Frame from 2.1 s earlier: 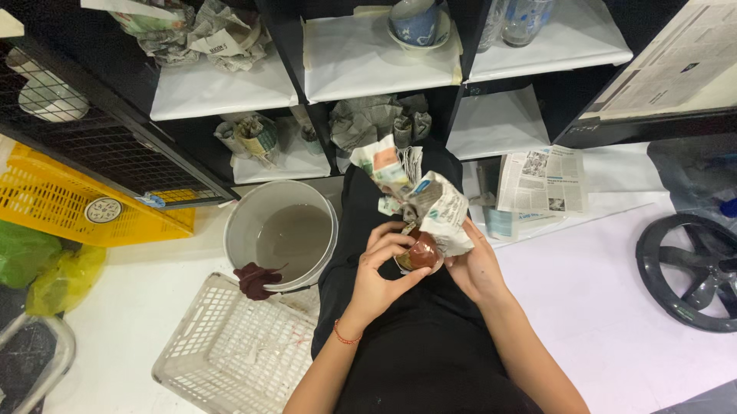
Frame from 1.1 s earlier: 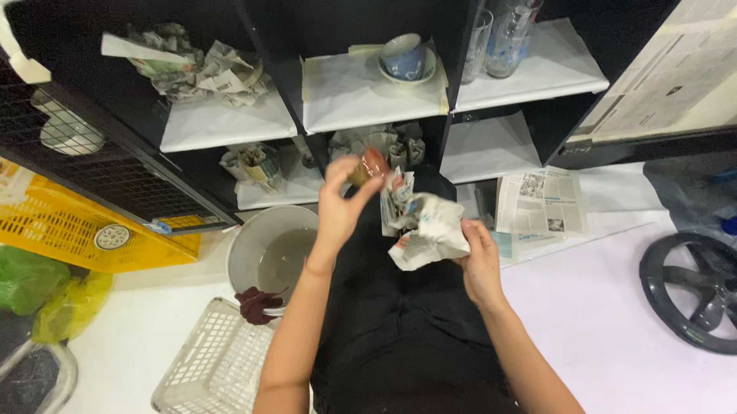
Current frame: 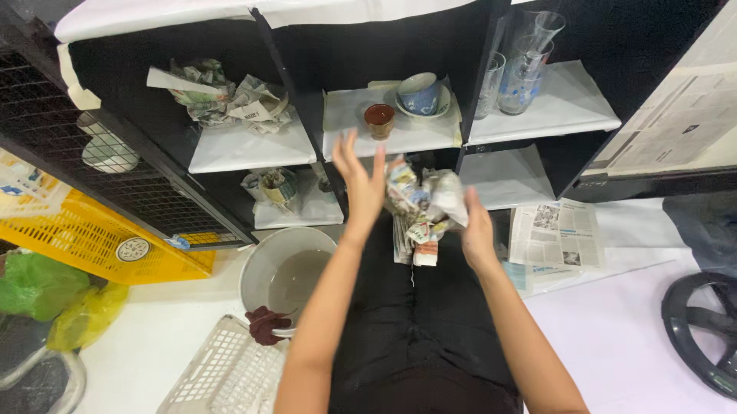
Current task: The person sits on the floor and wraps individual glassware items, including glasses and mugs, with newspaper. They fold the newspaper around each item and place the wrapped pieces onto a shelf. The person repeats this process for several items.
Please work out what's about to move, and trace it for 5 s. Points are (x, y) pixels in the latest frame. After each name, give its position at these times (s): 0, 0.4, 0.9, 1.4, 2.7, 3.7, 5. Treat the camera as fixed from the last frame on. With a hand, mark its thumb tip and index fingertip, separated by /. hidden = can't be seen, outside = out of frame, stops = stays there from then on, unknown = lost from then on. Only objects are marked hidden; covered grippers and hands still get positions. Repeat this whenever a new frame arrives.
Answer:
newspaper sheet with green and orange print: (428, 207) (424, 257) (438, 268) (404, 272) (397, 256) (392, 263) (386, 257)
left hand: (383, 150)/(352, 128) (431, 275)/(406, 226) (407, 260)/(411, 247) (373, 244)/(387, 242) (379, 258)/(384, 231) (395, 266)/(375, 228) (387, 261)/(396, 257)
right hand: (475, 194)/(448, 201) (489, 264)/(452, 229) (463, 249)/(460, 247) (446, 259)/(450, 259) (404, 288)/(421, 292) (405, 284)/(415, 273) (412, 283)/(411, 274)

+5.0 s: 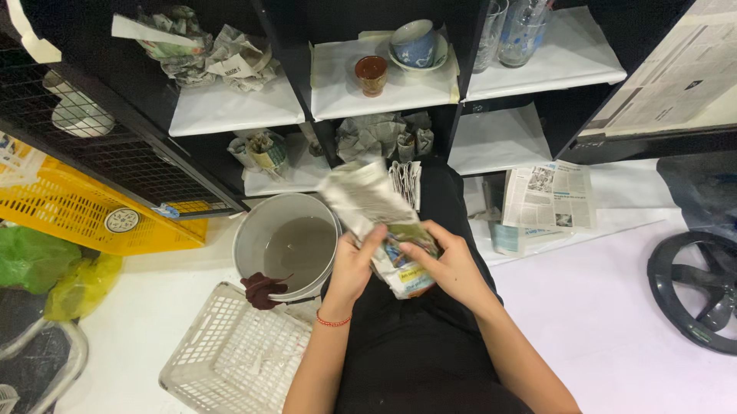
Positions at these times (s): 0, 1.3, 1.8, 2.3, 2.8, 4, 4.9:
newspaper sheet with green and orange print: (380, 224) (424, 212) (410, 233) (397, 261) (395, 261) (416, 255) (433, 211)
left hand: (381, 227)/(390, 224) (404, 243)/(403, 213) (414, 266)/(422, 244) (396, 250)/(400, 239) (372, 233)/(390, 230) (413, 279)/(417, 248) (391, 193)/(392, 162)
right hand: (407, 250)/(406, 241) (445, 205)/(440, 191) (433, 206)/(424, 196) (414, 259)/(406, 254) (424, 268)/(399, 259) (427, 260)/(425, 244) (442, 204)/(460, 181)

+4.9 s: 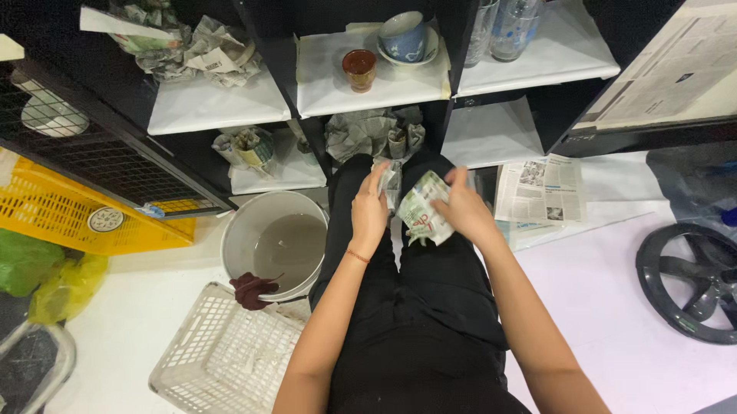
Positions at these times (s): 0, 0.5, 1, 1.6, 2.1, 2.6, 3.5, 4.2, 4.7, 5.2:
newspaper sheet with green and orange print: (425, 209) (397, 200) hidden hidden hidden hidden hidden hidden hidden hidden
newspaper sheet with teal patch and red letters: (253, 149) (253, 149) (253, 149) (253, 149) (257, 145) (245, 145) (340, 207) (360, 231) (366, 231) (322, 209)
left hand: (382, 192)/(383, 161) (386, 202)/(360, 169) (394, 204)/(371, 173) (262, 165)/(248, 148) (262, 153)/(260, 146) (248, 165)/(248, 151) (342, 214)/(330, 204) (333, 243)/(324, 238) (383, 256)/(332, 215) (359, 244)/(348, 219)
right hand: (434, 202)/(453, 179) (395, 177)/(400, 154) (376, 184)/(382, 165) (287, 188)/(277, 166) (280, 179)/(269, 161) (281, 172)/(279, 141) (341, 224)/(349, 183) (355, 236)/(378, 189) (362, 235)/(392, 188) (361, 256)/(369, 198)

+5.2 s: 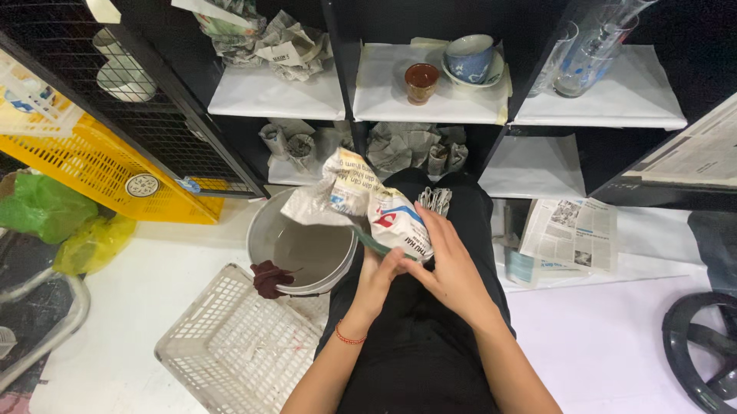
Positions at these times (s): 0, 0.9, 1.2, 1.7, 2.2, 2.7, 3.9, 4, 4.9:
striped ceramic cup: hidden (437, 243) (428, 235) (442, 241) (467, 215) (589, 141) (668, 71) stops
newspaper sheet with teal patch and red letters: (368, 209) (367, 211) (365, 207) (396, 208) (371, 179) (488, 192) (592, 188) (568, 199) (496, 283)
left hand: (397, 249)/(387, 223) (388, 245)/(393, 227) (402, 245)/(414, 228) (416, 244)/(415, 229) (361, 206)/(365, 203) (456, 225)/(473, 204) (561, 198)/(568, 186) (539, 204)/(541, 207) (437, 236)/(429, 247)
right hand: (401, 262)/(419, 207) (438, 269)/(475, 201) (421, 262)/(459, 202) (427, 266)/(443, 237) (458, 258)/(469, 239) (558, 165)/(585, 156) (669, 175)/(640, 155) (609, 205)/(604, 190) (550, 287)/(555, 291)

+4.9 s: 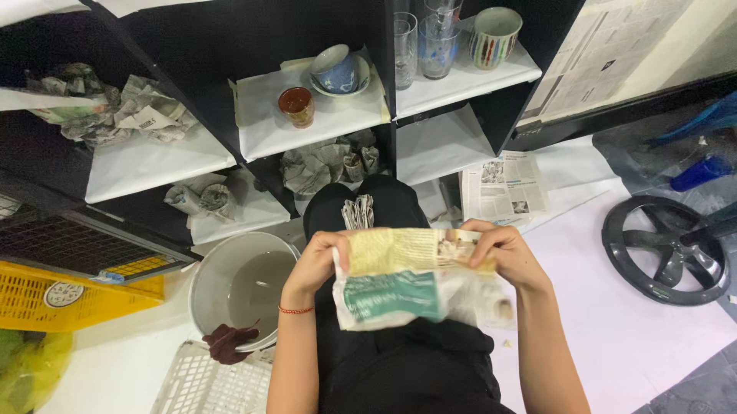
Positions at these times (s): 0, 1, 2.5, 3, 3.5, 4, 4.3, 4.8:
newspaper sheet with teal patch and red letters: (417, 278) (392, 266) (381, 251) (386, 258) (402, 291) (397, 293) (394, 281) (399, 247)
left hand: (354, 251)/(349, 265) (343, 250)/(334, 244) (372, 255)/(364, 234) (374, 258)/(371, 242) (372, 271)/(372, 278) (371, 276)/(374, 273) (348, 253)/(364, 243) (382, 251)/(380, 238)
right hand: (471, 260)/(475, 264) (424, 258)/(431, 241) (395, 310)/(425, 198) (398, 260)/(420, 208) (424, 274)/(437, 272) (423, 278)/(419, 271) (435, 271)/(444, 283) (418, 261)/(425, 220)

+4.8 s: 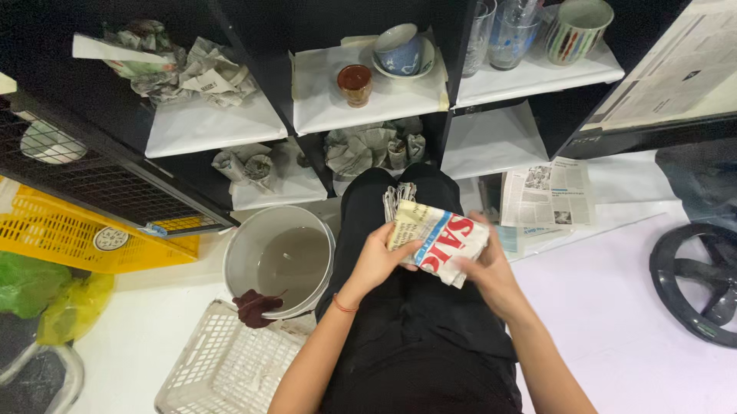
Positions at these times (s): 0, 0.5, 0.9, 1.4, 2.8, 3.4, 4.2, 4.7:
stack of folded newspapers: (398, 198) (407, 201) (388, 203) (393, 189) (460, 150) (472, 161) stops
newspaper sheet with teal patch and red letters: (438, 241) (474, 217) (460, 215) (402, 182) hidden hidden hidden hidden
left hand: (420, 243)/(418, 229) (419, 215)/(389, 180) (389, 220)/(367, 178) (404, 206)/(374, 170) (477, 151)/(479, 134) (292, 172)/(297, 165) (303, 186)/(289, 172) (308, 201)/(298, 186)
right hand: (455, 259)/(468, 218) (490, 229)/(492, 221) (475, 225)/(480, 216) (407, 193)/(407, 178) (470, 161)/(469, 163) (297, 191)/(291, 173) (288, 172)/(280, 159) (293, 188)/(284, 178)

